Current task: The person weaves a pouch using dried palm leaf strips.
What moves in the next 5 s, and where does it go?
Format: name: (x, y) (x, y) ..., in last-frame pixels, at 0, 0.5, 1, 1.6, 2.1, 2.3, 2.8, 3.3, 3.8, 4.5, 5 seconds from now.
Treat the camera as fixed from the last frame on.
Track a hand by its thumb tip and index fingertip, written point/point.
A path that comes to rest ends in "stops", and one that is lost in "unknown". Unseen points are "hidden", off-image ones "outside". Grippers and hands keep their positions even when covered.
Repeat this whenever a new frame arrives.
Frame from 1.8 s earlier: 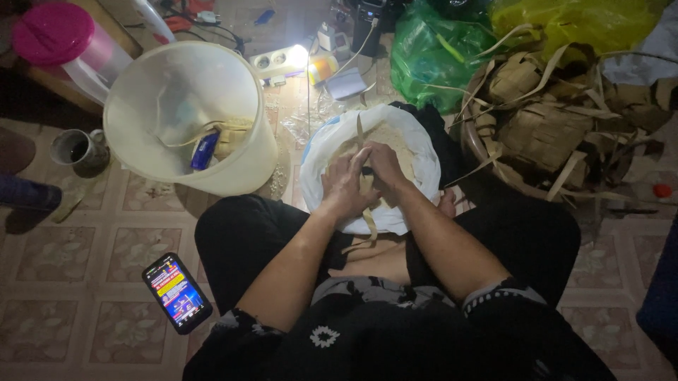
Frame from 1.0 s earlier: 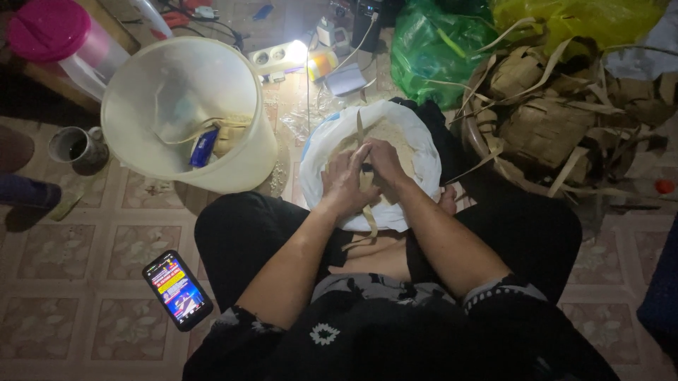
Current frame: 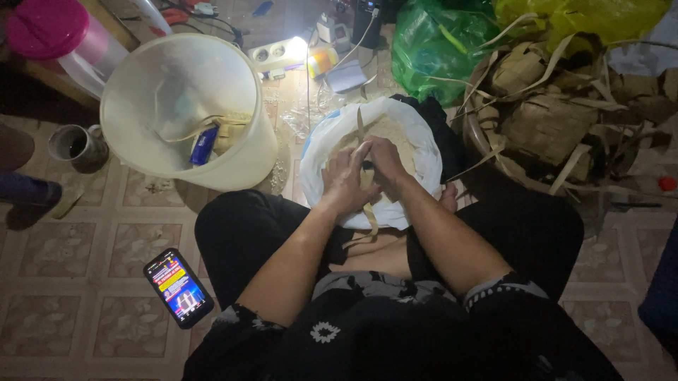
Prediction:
right hand: (369, 142)/(362, 153) (365, 144)/(362, 154) (369, 141)/(365, 148) (365, 141)/(360, 149) (370, 143)/(362, 154) (369, 140)/(360, 149) (375, 133)/(369, 132) (376, 138)/(368, 138) (386, 121)/(378, 124) (386, 123)/(380, 121) (384, 125)/(377, 126)

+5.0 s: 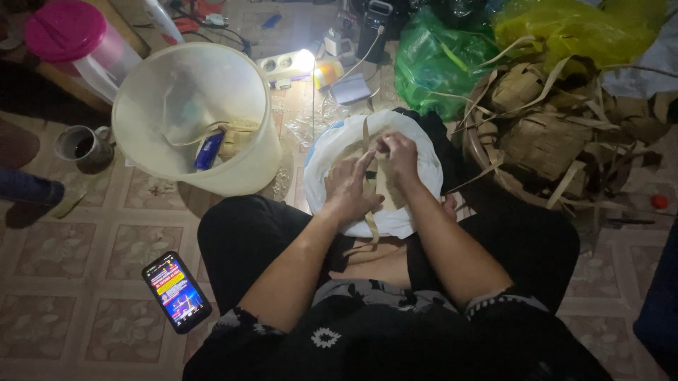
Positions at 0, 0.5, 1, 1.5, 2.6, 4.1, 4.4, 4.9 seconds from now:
right hand: (387, 139)/(379, 139) (383, 136)/(376, 136) (393, 125)/(384, 130) (365, 152)/(358, 153) (368, 156)/(358, 159) (373, 150)/(365, 161) stops

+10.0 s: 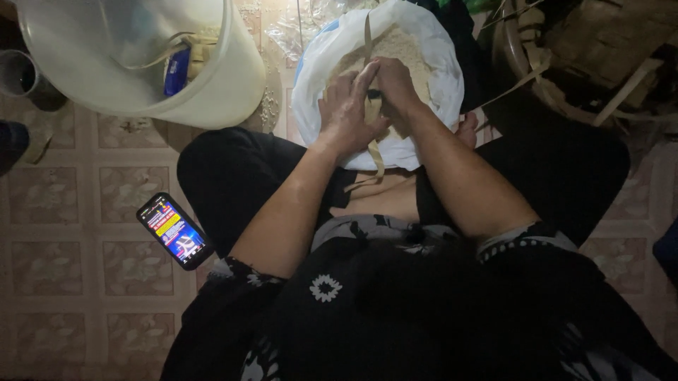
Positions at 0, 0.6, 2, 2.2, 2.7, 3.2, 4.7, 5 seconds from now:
left hand: (385, 123)/(376, 63) (388, 121)/(376, 55) (386, 120)/(373, 55) stops
right hand: (374, 65)/(364, 76) (373, 57)/(360, 72) (380, 52)/(371, 57) (382, 44)/(374, 51) (380, 69)/(376, 69) (392, 12)/(384, 23) (379, 53)/(379, 60) (384, 44)/(387, 46)

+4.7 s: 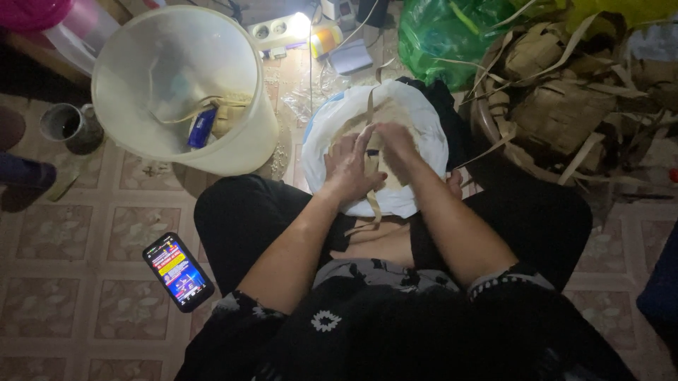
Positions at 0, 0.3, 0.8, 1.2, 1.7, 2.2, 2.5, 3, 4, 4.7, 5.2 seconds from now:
right hand: (377, 125)/(376, 130) (382, 119)/(384, 120) (390, 96)/(384, 107) (363, 127)/(356, 139) (377, 111)/(376, 112) (376, 110)/(371, 114) (363, 119)/(368, 120) (375, 134)/(370, 131) (373, 115)/(369, 116) (376, 128)/(371, 128) (373, 121)/(366, 128)

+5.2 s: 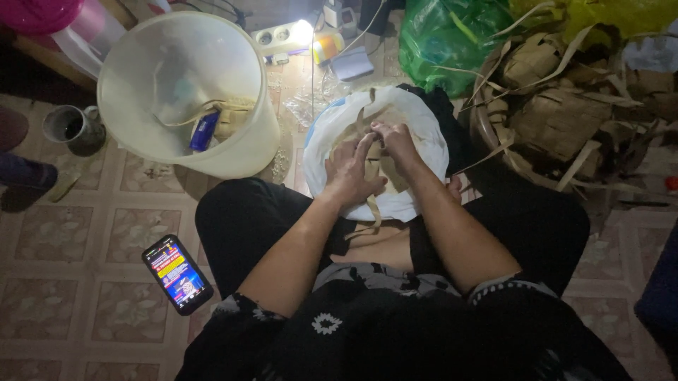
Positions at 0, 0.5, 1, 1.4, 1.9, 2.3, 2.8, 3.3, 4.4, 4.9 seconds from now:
right hand: (375, 123)/(368, 130) (378, 135)/(367, 139) (379, 135)/(364, 136) (378, 136)/(362, 137) (375, 133)/(363, 138) (375, 131)/(365, 137) (378, 130)/(366, 136) (378, 131)/(364, 136) stops

